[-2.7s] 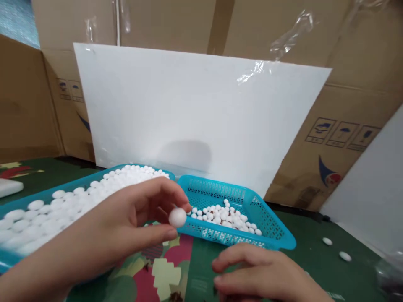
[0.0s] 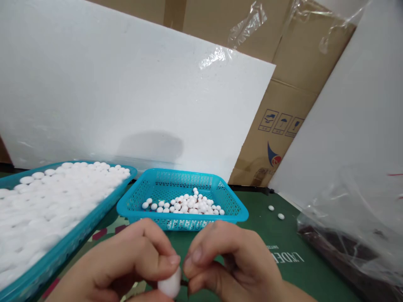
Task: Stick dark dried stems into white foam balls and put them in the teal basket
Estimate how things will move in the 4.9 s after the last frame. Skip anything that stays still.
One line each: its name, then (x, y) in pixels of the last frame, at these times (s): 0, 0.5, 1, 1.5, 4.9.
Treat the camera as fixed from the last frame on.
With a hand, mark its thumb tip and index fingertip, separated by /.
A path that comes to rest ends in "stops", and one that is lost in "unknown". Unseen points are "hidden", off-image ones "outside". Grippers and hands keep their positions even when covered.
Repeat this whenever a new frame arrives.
white foam ball: hidden hidden outside (167, 284) hidden

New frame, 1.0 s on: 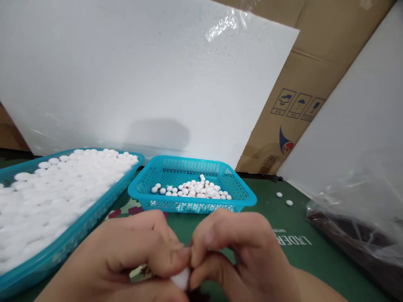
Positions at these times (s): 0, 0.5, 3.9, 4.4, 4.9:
white foam ball: (180, 279) (177, 259) hidden hidden hidden
left hand: outside/(202, 295) (185, 283)/(188, 243) unknown

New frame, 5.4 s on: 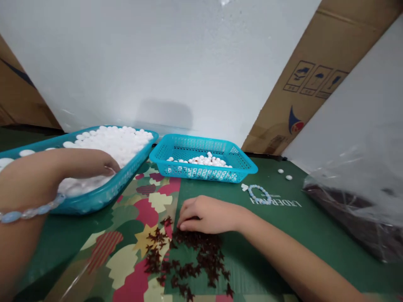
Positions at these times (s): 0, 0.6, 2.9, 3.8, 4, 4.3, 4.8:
pile of dark dried stems: (188, 256) (188, 254) (194, 247) (191, 252) stops
left hand: (119, 160)/(120, 171) outside/(170, 212) (175, 275)/(184, 202) (190, 293)/(197, 206) (193, 300)/(199, 209) (195, 271)/(193, 213) (197, 267)/(199, 212)
right hand: (179, 228)/(177, 229) outside/(193, 233) outside/(193, 209) outside/(183, 205) outside/(185, 205) outside/(188, 205) outside/(187, 206)

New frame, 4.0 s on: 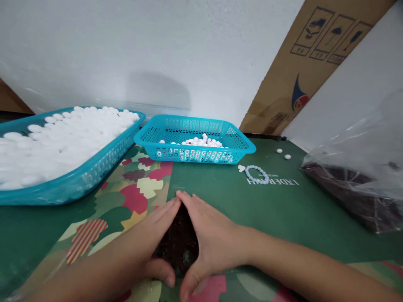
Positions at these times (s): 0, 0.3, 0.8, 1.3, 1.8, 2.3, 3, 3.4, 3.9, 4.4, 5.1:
pile of dark dried stems: (178, 242) (182, 238) (182, 240) (177, 233) (183, 241) (183, 241) (183, 241) (183, 241) (183, 241) (183, 241) (189, 246)
left hand: (179, 290)/(188, 195) (184, 257)/(184, 199) (187, 253)/(190, 198) (177, 257)/(186, 190) (170, 216)/(169, 193) (170, 222)/(173, 203) (164, 207)/(171, 199) (161, 229)/(181, 207) (174, 214)/(181, 190) (172, 271)/(180, 202) outside/(182, 197)
right hand: outside/(174, 191) outside/(177, 192) (164, 294)/(177, 192) (157, 299)/(176, 186) (173, 284)/(181, 181) (187, 212)/(185, 178) (190, 197)/(183, 195) (198, 216)/(184, 213) (194, 213)/(181, 206) (231, 254)/(213, 224) outside/(180, 203)

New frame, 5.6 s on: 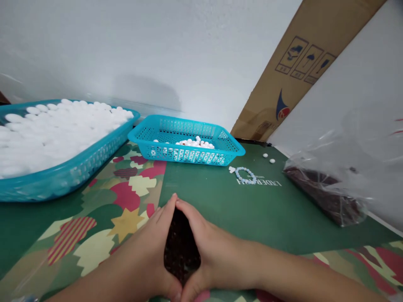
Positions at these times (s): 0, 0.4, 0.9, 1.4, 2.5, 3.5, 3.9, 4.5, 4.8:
left hand: (189, 301)/(178, 192) (198, 294)/(190, 197) (191, 301)/(181, 194) (193, 294)/(183, 198) (194, 286)/(183, 194) (184, 282)/(191, 202) (197, 286)/(189, 197) (180, 280)/(177, 193) (183, 289)/(178, 190)
right hand: outside/(166, 199) outside/(169, 200) outside/(172, 198) outside/(172, 198) outside/(173, 199) outside/(173, 201) outside/(173, 198) outside/(170, 195) outside/(170, 192)

